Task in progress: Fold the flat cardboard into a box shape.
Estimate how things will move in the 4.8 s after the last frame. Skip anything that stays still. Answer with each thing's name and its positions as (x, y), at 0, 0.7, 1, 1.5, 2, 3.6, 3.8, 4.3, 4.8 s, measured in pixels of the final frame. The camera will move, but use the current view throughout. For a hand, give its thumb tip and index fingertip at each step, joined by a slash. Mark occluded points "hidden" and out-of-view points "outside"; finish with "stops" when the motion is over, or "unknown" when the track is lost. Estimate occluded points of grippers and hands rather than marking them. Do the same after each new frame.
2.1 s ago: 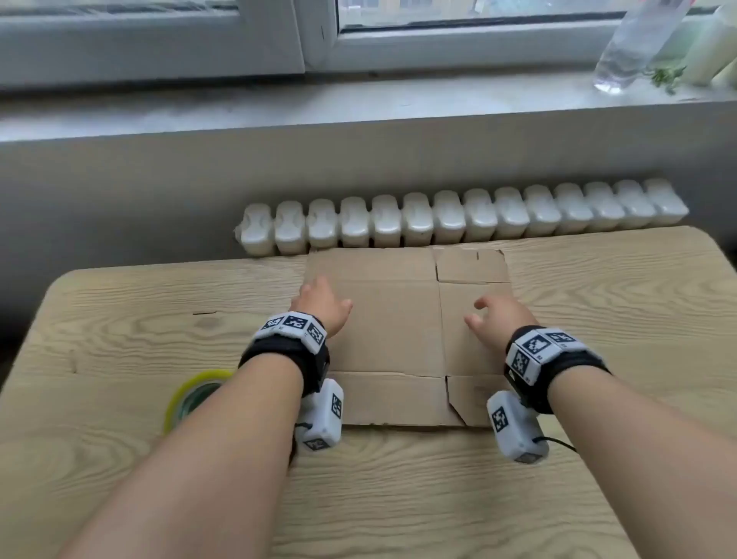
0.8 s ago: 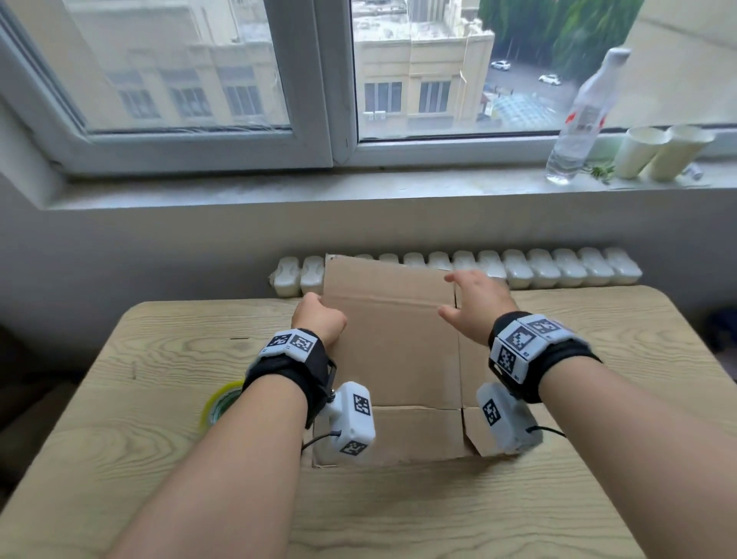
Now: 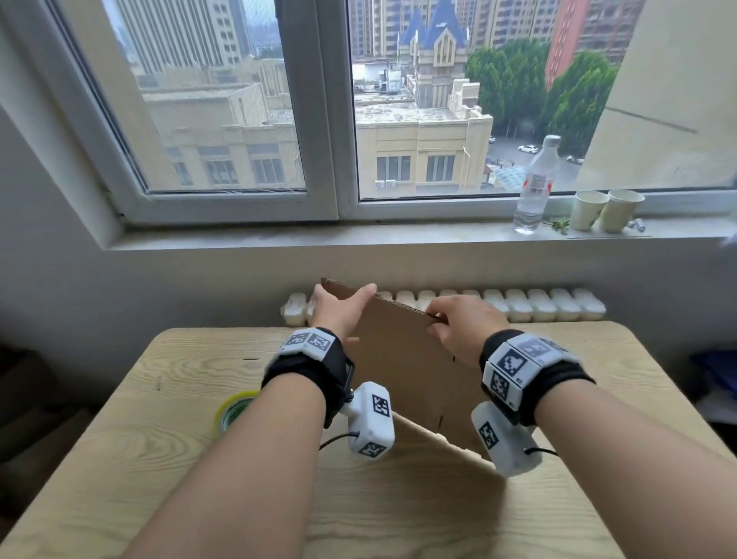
brown cardboard box: (415, 375) (414, 369) (402, 365) (407, 365) (395, 367) (396, 349) (395, 350) (391, 342) (393, 383)
left hand: (373, 286)/(321, 287) (379, 299)/(314, 271) (362, 304)/(333, 292) (332, 306)/(317, 319) (312, 324)/(303, 336) (331, 412)/(333, 408) (330, 411)/(334, 409) (332, 403)/(329, 403) (348, 426)/(336, 407)
right hand: (432, 323)/(423, 315) (417, 314)/(409, 307) (446, 302)/(416, 287) (464, 311)/(450, 287) (479, 335)/(477, 283) (451, 419)/(448, 412) (449, 427)/(444, 417) (432, 404)/(434, 399) (434, 383)/(449, 408)

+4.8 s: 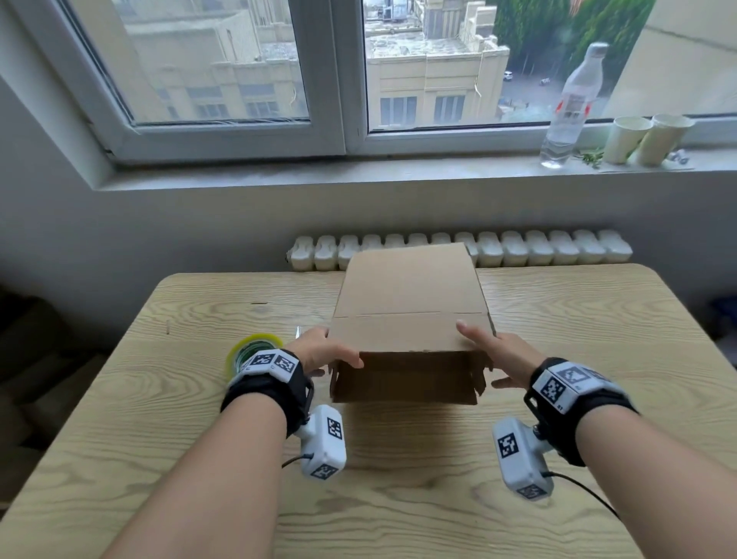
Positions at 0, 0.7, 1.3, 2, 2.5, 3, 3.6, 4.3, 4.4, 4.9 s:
brown cardboard box: (411, 323) (406, 298) (396, 325) (402, 330) (408, 336) (417, 337) stops
left hand: (365, 365)/(351, 347) (316, 270)/(322, 277) (312, 271)/(313, 267) (325, 307)/(324, 268) (329, 319)/(337, 271) (341, 318)/(342, 275) (318, 323)/(352, 280) (356, 307)/(355, 300) (358, 297)/(353, 301) (342, 314)/(343, 254)
right hand: (456, 322)/(468, 348) (505, 265)/(491, 272) (493, 295)/(487, 300) (411, 318)/(410, 253) (402, 319)/(397, 257) (480, 273)/(493, 277) (495, 287)/(469, 289) (476, 274)/(467, 285) (477, 281)/(466, 282) (494, 319)/(519, 251)

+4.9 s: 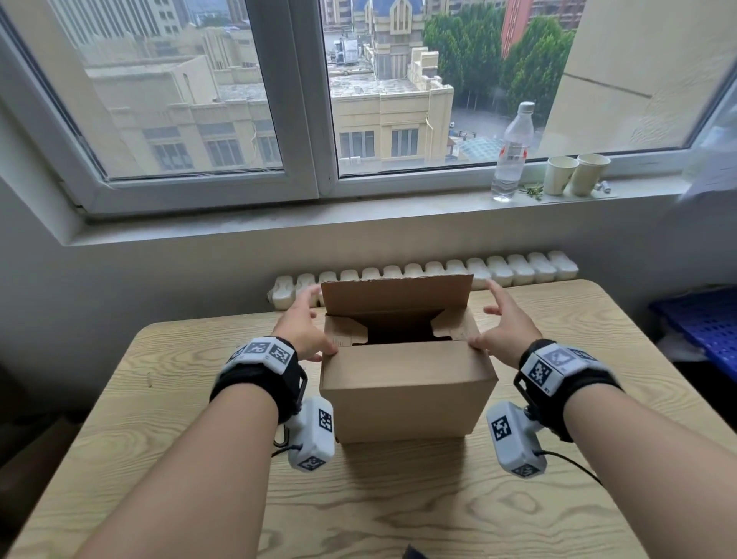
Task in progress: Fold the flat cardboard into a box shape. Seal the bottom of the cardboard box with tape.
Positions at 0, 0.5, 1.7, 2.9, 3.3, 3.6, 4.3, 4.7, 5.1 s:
brown cardboard box: (403, 363) (406, 370) (396, 367) (382, 385) (378, 380) stops
yellow tape roll: (239, 403) (239, 403) (239, 403) (239, 403) (239, 403) (239, 403) (245, 405) (235, 382) (216, 341)
left hand: (334, 351)/(329, 295) (342, 345)/(347, 316) (344, 340)/(333, 336) (278, 341)/(275, 329) (184, 376)/(189, 368) (171, 399)/(177, 390) (184, 417)/(194, 410) (190, 394)/(203, 355) (202, 340)/(215, 324)
right hand: (469, 343)/(484, 281) (458, 335)/(455, 314) (464, 328)/(445, 302) (344, 315)/(340, 315) (238, 344)/(232, 339) (224, 370)/(222, 369) (240, 428)/(243, 426) (243, 383)/(239, 381) (220, 333)/(223, 335)

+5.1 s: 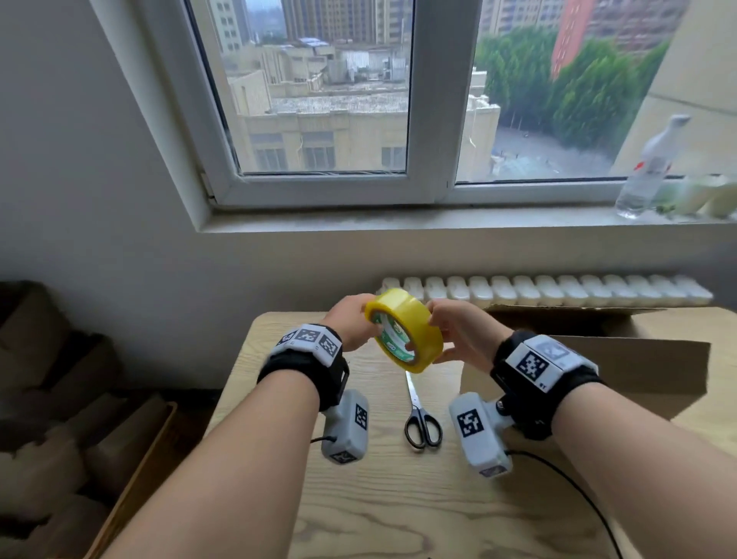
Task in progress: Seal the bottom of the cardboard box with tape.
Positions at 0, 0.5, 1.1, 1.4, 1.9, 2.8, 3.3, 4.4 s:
yellow tape roll: (404, 330) (465, 309) (541, 285) (559, 292) (574, 287) (591, 287) (594, 285) (579, 283)
left hand: (379, 328)/(385, 314) (456, 290)/(458, 263) (516, 280)/(508, 252) (546, 283)/(542, 243) (539, 276)/(538, 255) (590, 278)/(581, 235) (582, 276)/(576, 234) (563, 276)/(568, 231)
right hand: (423, 321)/(413, 324) (468, 275)/(463, 286) (560, 244)/(533, 260) (565, 257)/(554, 270) (612, 247)/(580, 260) (603, 247)/(583, 263) (604, 244)/(579, 257) (595, 236)/(558, 254)

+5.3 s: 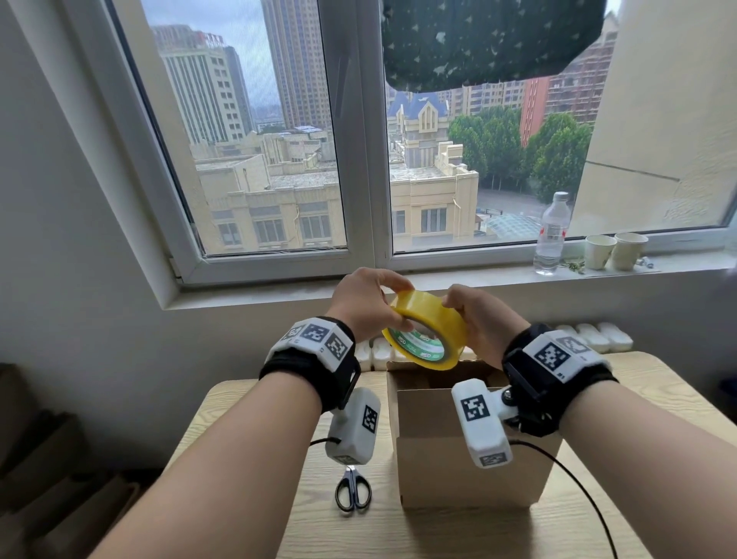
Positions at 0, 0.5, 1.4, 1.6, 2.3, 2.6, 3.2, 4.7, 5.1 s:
yellow tape roll: (424, 330) (424, 313) (419, 317) (419, 313) (411, 318) (391, 319) (390, 329) (432, 386) (433, 360)
left hand: (414, 326)/(417, 288) (409, 308)/(409, 274) (401, 299)/(399, 301) (404, 301)/(401, 304) (389, 300)/(384, 291) (372, 281)/(369, 291) (350, 311)/(360, 313) (389, 362)/(393, 356) (402, 385)/(413, 378)
right hand: (435, 302)/(431, 312) (436, 309)/(426, 307) (406, 319)/(411, 317) (408, 311)/(408, 311) (392, 304)/(395, 299) (384, 310)/(385, 297) (476, 393)/(462, 386) (462, 395)/(470, 378) (465, 400)/(465, 371)

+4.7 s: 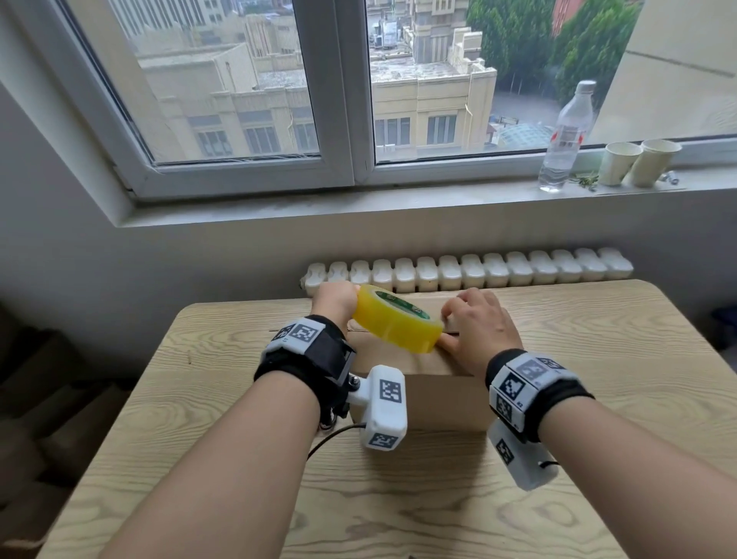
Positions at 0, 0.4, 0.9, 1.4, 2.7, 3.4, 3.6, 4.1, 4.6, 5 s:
brown cardboard box: (428, 380) (425, 373) (418, 374) (420, 367) (417, 369) (417, 369) (419, 371) (427, 368) stops
yellow tape roll: (397, 318) (401, 290) (413, 296) (419, 302) (405, 306) (407, 307) (404, 307) (407, 309) (421, 307) (431, 303)
left hand: (349, 292)/(356, 284) (364, 317)/(376, 310) (374, 308)/(367, 310) (347, 310)/(349, 307) (353, 332)/(351, 339) (357, 321)/(357, 315) (364, 349)/(382, 296) (400, 359)/(392, 320) (397, 355)/(386, 302) (395, 353)/(383, 296)
right hand: (429, 330)/(441, 310) (431, 335)/(435, 303) (426, 309)/(443, 303) (440, 306)/(446, 283) (421, 300)/(422, 285) (424, 305)/(431, 292) (423, 308)/(430, 292) (422, 317)/(423, 290) (446, 301)/(433, 283) (458, 288)/(439, 275)

